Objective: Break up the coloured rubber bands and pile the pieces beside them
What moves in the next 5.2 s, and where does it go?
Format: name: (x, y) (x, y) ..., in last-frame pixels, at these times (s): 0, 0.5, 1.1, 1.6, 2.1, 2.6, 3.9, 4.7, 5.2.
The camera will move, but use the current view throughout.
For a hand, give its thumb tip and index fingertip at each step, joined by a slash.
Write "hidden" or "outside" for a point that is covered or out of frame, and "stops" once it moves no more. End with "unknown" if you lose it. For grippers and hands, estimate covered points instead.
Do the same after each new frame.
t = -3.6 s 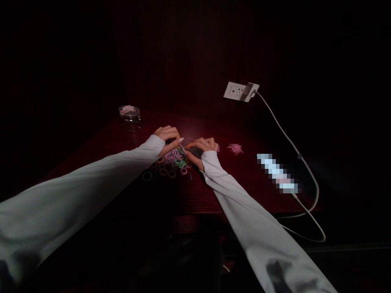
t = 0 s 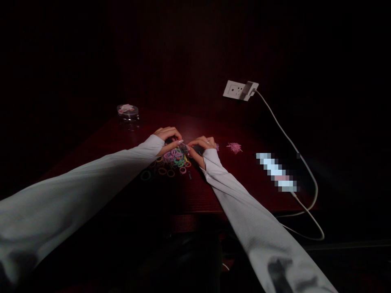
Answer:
right hand: (185, 145)/(184, 147) (187, 146)/(186, 148) (189, 145)/(189, 149) (195, 143)/(196, 147) (188, 146)/(188, 149) stops

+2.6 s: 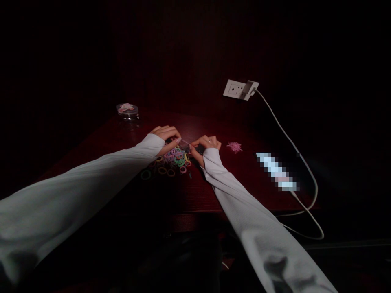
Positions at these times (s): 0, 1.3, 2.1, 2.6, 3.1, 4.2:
pink rubber band: (186, 142) (186, 145) (185, 144) (186, 145) (220, 139) hidden
right hand: (189, 144)/(189, 147) (188, 145)/(188, 149) (188, 146)/(189, 150) (190, 145)/(190, 149) (221, 142)/(221, 144) (197, 147)/(196, 144)

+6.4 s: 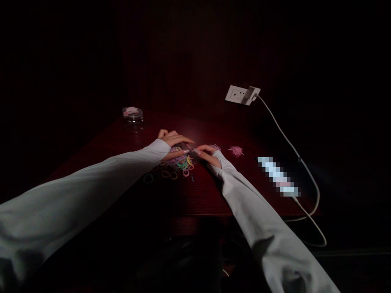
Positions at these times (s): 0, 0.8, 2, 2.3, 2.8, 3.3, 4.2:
pink rubber band: (193, 151) (190, 152) (225, 144) (234, 141) hidden hidden hidden
left hand: (188, 150)/(193, 144) (188, 149)/(186, 150) (186, 148)/(183, 150) (183, 146)/(182, 148) (181, 149)/(182, 146) (182, 150)/(183, 148) (182, 154)/(188, 154)
right hand: (194, 150)/(194, 151) (192, 153)/(193, 156) (225, 143)/(223, 145) (239, 141)/(232, 142) (208, 146)/(207, 144) (189, 150)/(188, 150) (191, 152)/(190, 152)

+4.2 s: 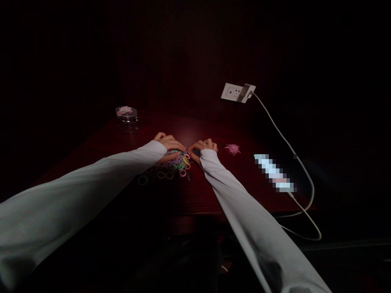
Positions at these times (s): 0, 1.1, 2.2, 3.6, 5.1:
pink rubber band: (187, 151) (226, 138) hidden hidden hidden
left hand: (179, 153)/(184, 153) (179, 141)/(183, 144) (165, 137)/(163, 143) (171, 140)/(171, 142) (175, 143)/(174, 145)
right hand: (187, 151)/(186, 151) (224, 139)/(225, 143) (163, 169)/(161, 152) (186, 146)/(182, 145) (196, 152)/(194, 151)

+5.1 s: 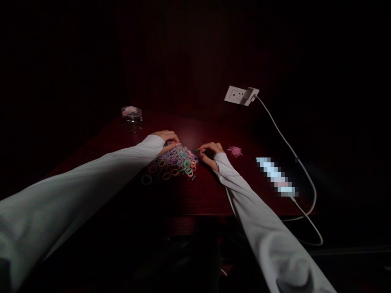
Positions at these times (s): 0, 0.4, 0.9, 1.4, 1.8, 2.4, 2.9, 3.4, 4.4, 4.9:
pink rubber band: hidden hidden (193, 157) (193, 157) (193, 156) (192, 156) (191, 154) (218, 149) hidden hidden
left hand: (179, 143)/(177, 145) (179, 145)/(178, 147) (180, 148)/(179, 149) (180, 147)/(180, 148) (180, 147)/(180, 148) (189, 160)/(192, 151) (186, 151)/(186, 151) (185, 151)/(185, 152) (177, 130)/(178, 137) (179, 130)/(179, 140)
right hand: (199, 153)/(196, 151) (193, 157)/(193, 154) (192, 157)/(191, 156) (192, 159)/(191, 157) (193, 158)/(192, 157) (190, 157)/(189, 156) (191, 155)/(191, 155) (217, 151)/(218, 151) (180, 162)/(183, 149) (183, 158)/(184, 153)

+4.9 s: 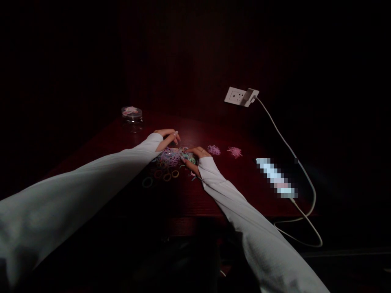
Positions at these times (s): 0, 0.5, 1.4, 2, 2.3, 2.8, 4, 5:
pink rubber band: hidden hidden hidden hidden hidden (185, 158) (219, 148) hidden
left hand: (178, 131)/(179, 141) (179, 133)/(179, 144) (185, 159)/(185, 163) (184, 155)/(182, 159) (183, 156)/(178, 162) (180, 142)/(174, 152) (181, 147)/(177, 153) (182, 155)/(184, 158)
right hand: (182, 159)/(183, 153) (184, 151)/(185, 150) (200, 143)/(194, 159) (200, 147)/(196, 163) (195, 151)/(191, 166) (184, 163)/(184, 160) (218, 150)/(219, 151) (196, 163)/(195, 160)

